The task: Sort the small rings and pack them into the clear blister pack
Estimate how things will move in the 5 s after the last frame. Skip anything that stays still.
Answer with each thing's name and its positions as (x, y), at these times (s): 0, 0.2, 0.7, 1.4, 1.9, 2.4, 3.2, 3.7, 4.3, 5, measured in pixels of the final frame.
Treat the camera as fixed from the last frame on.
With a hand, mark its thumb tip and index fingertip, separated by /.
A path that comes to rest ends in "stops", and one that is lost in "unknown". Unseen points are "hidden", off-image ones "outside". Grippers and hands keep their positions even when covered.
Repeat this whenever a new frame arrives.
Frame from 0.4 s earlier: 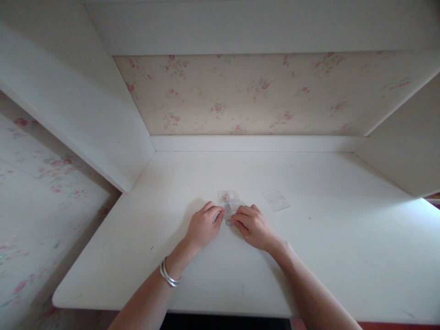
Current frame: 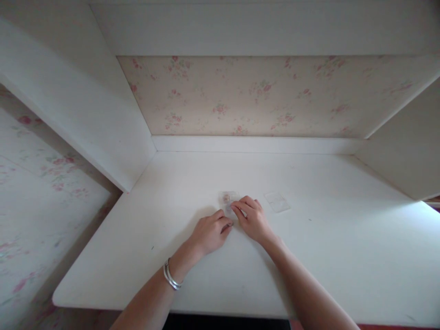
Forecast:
small blue ring: (232, 224) (230, 224) (229, 209) (229, 208) hidden hidden hidden hidden hidden hidden
small blue ring: hidden hidden (229, 224) (231, 221) (229, 211) (228, 213) hidden hidden hidden hidden
small yellow ring: (240, 223) (240, 223) (240, 223) (240, 223) (240, 223) (240, 223) (240, 223) (240, 223) (237, 226) (235, 204)
left hand: (230, 226)/(232, 227) (230, 226)/(231, 230) (227, 208)/(229, 209) (225, 212)/(228, 210) (224, 216)/(226, 217) (224, 218)/(228, 216) (228, 219)/(230, 220) (230, 222)/(232, 222) (235, 231)/(237, 231) (234, 207)/(236, 207)
right hand: (235, 208)/(231, 208) (239, 206)/(235, 206) (236, 223)/(233, 224) (236, 221)/(233, 224) (235, 210)/(232, 211) (247, 218)/(245, 220) (238, 229)/(237, 233) (242, 218)/(238, 218) (246, 200)/(242, 199) (240, 228)/(239, 229)

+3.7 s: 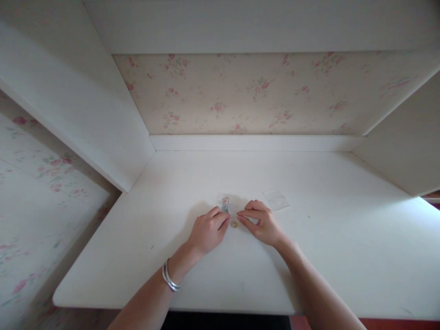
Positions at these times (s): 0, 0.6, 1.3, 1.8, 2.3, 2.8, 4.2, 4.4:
small yellow ring: (234, 224) (236, 224) (233, 202) stops
small yellow ring: hidden hidden hidden (235, 225) (235, 224) (238, 227) (229, 210) hidden
left hand: (229, 220)/(231, 220) (234, 229)/(236, 229) (233, 205)/(234, 205) (229, 202)/(231, 202) (232, 223)/(234, 225) (236, 230)/(237, 233) (227, 211)/(230, 211) (230, 216)/(233, 217)
right hand: (241, 216)/(237, 216) (245, 198)/(241, 197) (239, 226)/(238, 227) (239, 227)/(238, 231) (244, 204)/(240, 205) (247, 200)/(243, 198) (240, 225)/(238, 229) (245, 207)/(240, 208)

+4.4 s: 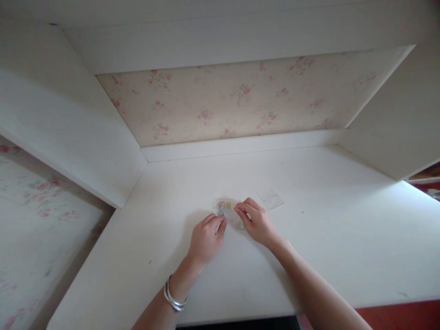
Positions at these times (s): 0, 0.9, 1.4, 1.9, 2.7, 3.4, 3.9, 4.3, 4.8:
small green ring: (242, 225) (242, 225) (245, 227) (244, 227) (242, 229) (237, 226) (230, 215) stops
small green ring: hidden hidden hidden hidden hidden (239, 231) (240, 231) (238, 233) (229, 218)
left hand: (225, 222)/(228, 221) (242, 232)/(244, 232) (244, 231)/(245, 232) (243, 233)/(244, 233) (243, 235)/(242, 234) (237, 226)/(238, 230) (228, 214)/(230, 213) (225, 217)/(228, 216) (231, 234)/(231, 239)
right hand: (239, 211)/(234, 212) (252, 210)/(248, 213) (250, 215)/(245, 217) (248, 221)/(244, 223) (245, 230)/(241, 232) (247, 223)/(243, 226) (244, 234)/(241, 236) (242, 232)/(241, 237) (234, 216)/(231, 218)

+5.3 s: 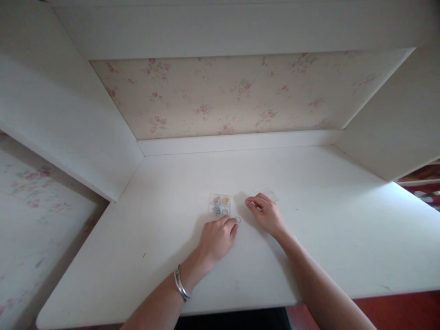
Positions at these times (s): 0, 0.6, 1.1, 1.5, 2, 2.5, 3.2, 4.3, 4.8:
clear plastic lid: (268, 193) (268, 193) (268, 193) (264, 193) (246, 193) (222, 205) (222, 206) stops
small green ring: (238, 220) (234, 216) (228, 211) hidden hidden hidden hidden hidden hidden
left hand: (236, 225)/(237, 225) (233, 225)/(236, 227) (224, 211)/(226, 209) (209, 203)/(210, 201) (216, 211)/(217, 201) (227, 219)/(216, 193) (220, 220)/(216, 194) (224, 225)/(218, 198) (224, 225)/(219, 199)
right hand: (249, 202)/(245, 204) (248, 203)/(244, 205) (253, 199)/(249, 201) (258, 200)/(264, 187) (259, 194)/(253, 189) (236, 195)/(225, 188) (234, 202)/(231, 196) stops

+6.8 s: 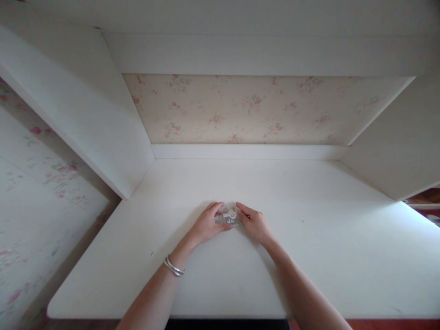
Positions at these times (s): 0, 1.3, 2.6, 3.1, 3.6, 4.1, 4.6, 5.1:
clear plastic compartment tray: (227, 214) (228, 215) (297, 200) stops
clear plastic lid: (229, 213) (229, 213) (297, 198) stops
left hand: (232, 228)/(227, 204) (230, 227)/(226, 201) (228, 221)/(229, 210) (220, 223)/(230, 216) stops
right hand: (239, 212)/(235, 203) (227, 221)/(232, 204) (257, 203)/(256, 201) (220, 215)/(218, 227) (219, 219)/(218, 229) stops

